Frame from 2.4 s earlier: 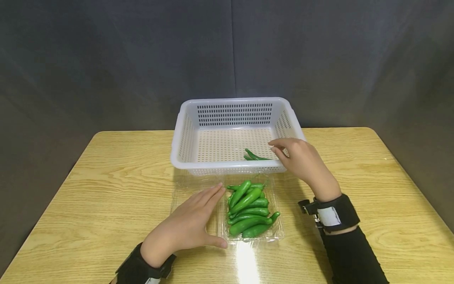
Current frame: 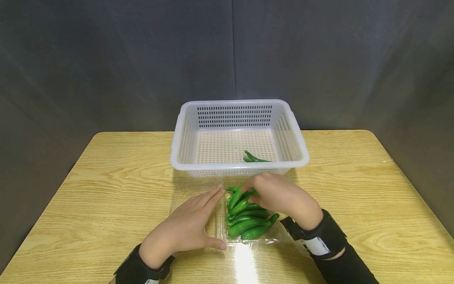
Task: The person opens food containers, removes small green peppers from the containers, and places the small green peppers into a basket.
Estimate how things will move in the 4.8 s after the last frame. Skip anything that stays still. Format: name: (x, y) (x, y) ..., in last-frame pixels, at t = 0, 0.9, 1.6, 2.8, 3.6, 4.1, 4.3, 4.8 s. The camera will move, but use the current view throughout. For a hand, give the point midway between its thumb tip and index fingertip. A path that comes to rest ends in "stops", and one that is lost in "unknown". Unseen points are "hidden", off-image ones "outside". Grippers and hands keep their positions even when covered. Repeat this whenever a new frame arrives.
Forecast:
small green pepper: (244, 203) (244, 202) (245, 204) (245, 202) (240, 179) (240, 173) (241, 169) (245, 164)
right hand: (247, 195) (251, 195) (253, 199) (254, 198) (248, 177) (249, 171) (249, 167) (253, 163)

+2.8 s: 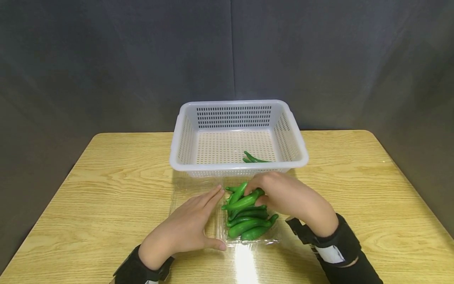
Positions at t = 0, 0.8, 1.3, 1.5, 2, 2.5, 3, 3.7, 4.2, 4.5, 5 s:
small green pepper: (244, 202) (239, 180) (239, 174) (240, 170) (244, 164) (249, 159) (253, 158) (258, 158) (260, 158) (260, 159) hidden
right hand: (253, 198) (247, 177) (248, 171) (249, 168) (252, 163) (257, 158) (260, 157) (266, 156) stops

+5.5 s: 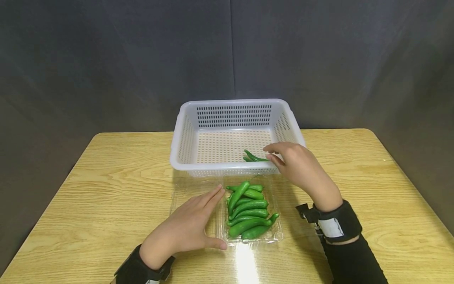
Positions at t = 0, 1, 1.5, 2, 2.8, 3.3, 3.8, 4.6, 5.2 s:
right hand: (265, 154) (248, 164) (238, 178) (233, 188) (238, 187) (240, 191) (248, 195) (251, 191) (253, 185)

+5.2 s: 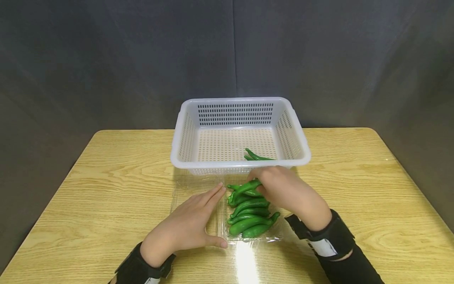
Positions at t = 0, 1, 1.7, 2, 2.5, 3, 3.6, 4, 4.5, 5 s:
curved green pepper with thin stem: (245, 188) (252, 166) (263, 149) (264, 148) (267, 151) (267, 152) (262, 156) stops
right hand: (254, 184) (261, 165) (271, 150) (273, 149) (274, 149) (273, 150) (273, 149) (270, 148) (258, 164) (244, 187)

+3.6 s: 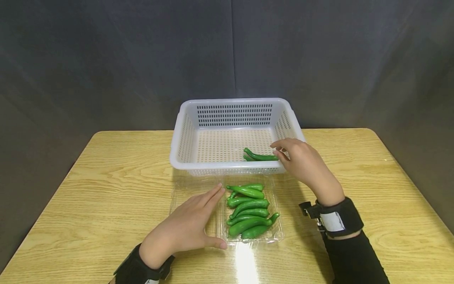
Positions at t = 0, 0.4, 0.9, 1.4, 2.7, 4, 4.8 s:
right hand: (272, 149) (269, 149) (257, 165) (243, 188) (252, 220) (254, 216) (253, 212)

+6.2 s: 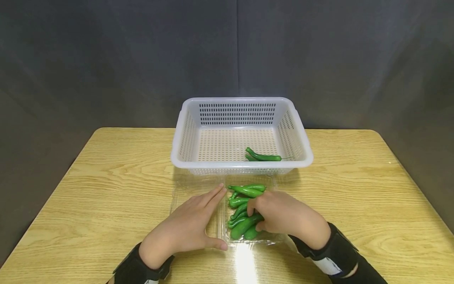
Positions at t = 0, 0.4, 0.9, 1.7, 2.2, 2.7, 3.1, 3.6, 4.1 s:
pair of plump green peppers: (250, 226) (251, 227) (250, 224) (250, 206) (246, 197) (246, 184) (249, 175) (253, 163) (260, 154)
right hand: (256, 220) (259, 221) (256, 217) (255, 200) (253, 190) (253, 180) (255, 172) (261, 161) (267, 153)

